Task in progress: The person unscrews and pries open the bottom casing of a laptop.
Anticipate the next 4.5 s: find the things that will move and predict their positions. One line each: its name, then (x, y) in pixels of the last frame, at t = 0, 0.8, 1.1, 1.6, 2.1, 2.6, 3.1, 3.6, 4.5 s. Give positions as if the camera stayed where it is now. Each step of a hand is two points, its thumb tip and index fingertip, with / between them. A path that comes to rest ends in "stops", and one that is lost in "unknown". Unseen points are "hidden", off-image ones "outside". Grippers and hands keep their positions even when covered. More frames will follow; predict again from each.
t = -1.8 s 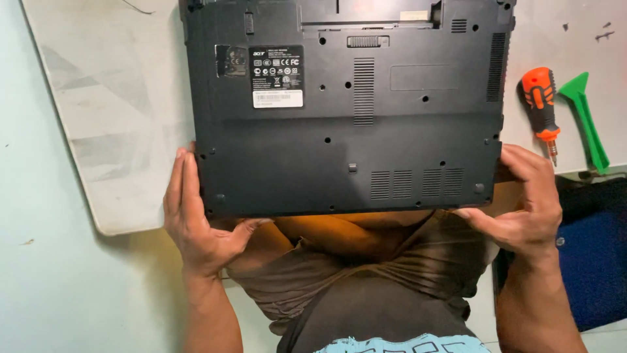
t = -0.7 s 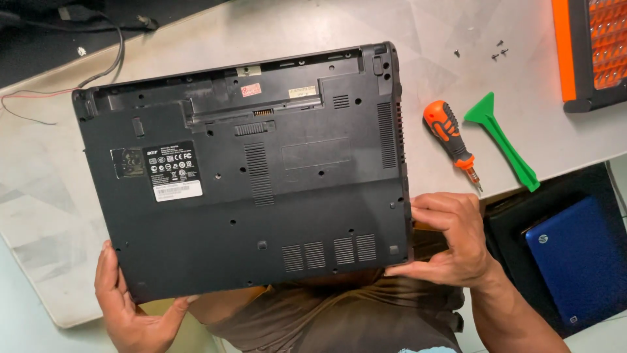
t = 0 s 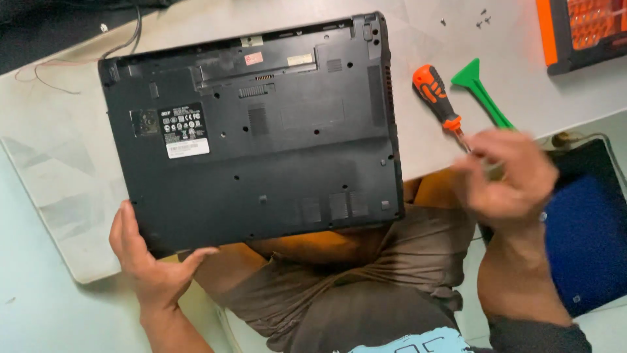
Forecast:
black Acer laptop: (255, 139) (237, 108) (237, 107) (238, 109) (239, 103) (239, 109) (243, 109) (241, 102) (238, 117)
green plastic pry tool: (484, 96) (383, 221) (370, 226) (371, 230) (382, 222) (396, 204) (408, 181) (412, 178) (407, 169)
left hand: (217, 246)/(126, 205) (201, 228)/(106, 203) (200, 225)/(104, 203) (201, 225)/(101, 204) (202, 223)/(108, 204) (202, 223)/(112, 204) (201, 225)/(117, 204) (197, 225)/(110, 205) (381, 193)/(366, 146)
right hand: (448, 166)/(466, 141) (380, 225)/(375, 211) (365, 216)/(365, 206) (373, 212)/(366, 205) (380, 205)/(368, 196) (394, 197)/(378, 185) (401, 182)/(395, 176) (405, 178)/(404, 158) (402, 173)/(397, 153)

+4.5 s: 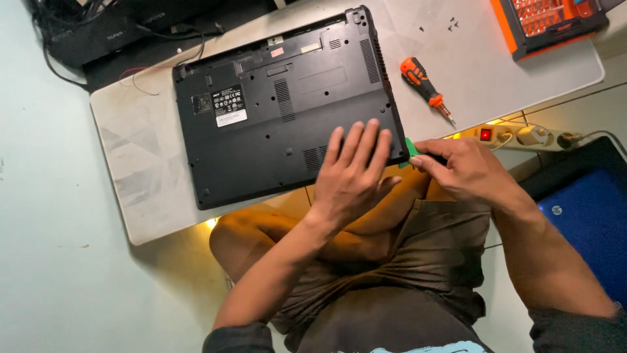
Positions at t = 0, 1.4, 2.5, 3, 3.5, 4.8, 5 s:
black Acer laptop: (289, 112) (282, 120) (278, 130) (282, 129) (277, 137) (317, 137) (312, 137)
green plastic pry tool: (418, 153) (402, 158) (432, 157) (484, 75) (489, 87) stops
left hand: (398, 174)/(381, 130) (213, 167)/(161, 168) (182, 150)/(153, 144) (248, 194)/(207, 182) (251, 183)/(207, 179) (267, 163)/(238, 144) (264, 167)/(238, 144)
right hand: (416, 160)/(412, 148) (402, 159)/(409, 155) (438, 169)/(434, 151) (446, 70)/(454, 48) (348, 104)/(366, 66) (393, 114)/(392, 103) (389, 126)/(388, 107)

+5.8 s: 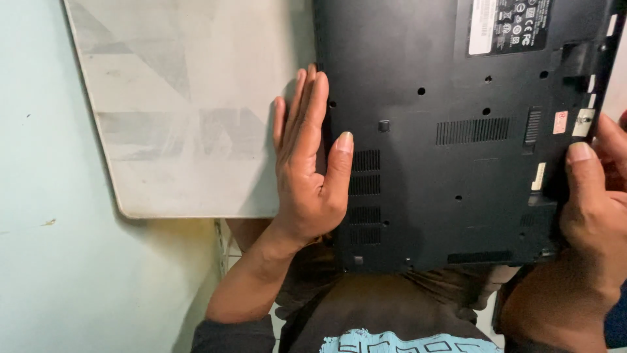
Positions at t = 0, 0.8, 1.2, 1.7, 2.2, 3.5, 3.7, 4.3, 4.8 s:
black Acer laptop: (456, 123) (468, 114) (465, 105) (474, 73) (466, 65) (462, 47) (462, 45) (472, 43) (489, 60)
left hand: (344, 138)/(319, 80) (362, 126)/(343, 82) (344, 156)/(326, 117) (335, 195)/(335, 147) (333, 193)/(329, 143) (315, 150)/(318, 119) (315, 153)/(315, 117) (341, 210)/(321, 167) (370, 226)/(328, 183)
right hand: (580, 147)/(588, 113) (601, 129)/(581, 109) (587, 134)/(596, 108) (602, 146)/(612, 123) (594, 137)/(604, 108) (504, 222)/(582, 149) (501, 218)/(577, 146) (502, 220)/(585, 152) (531, 244)/(619, 204)

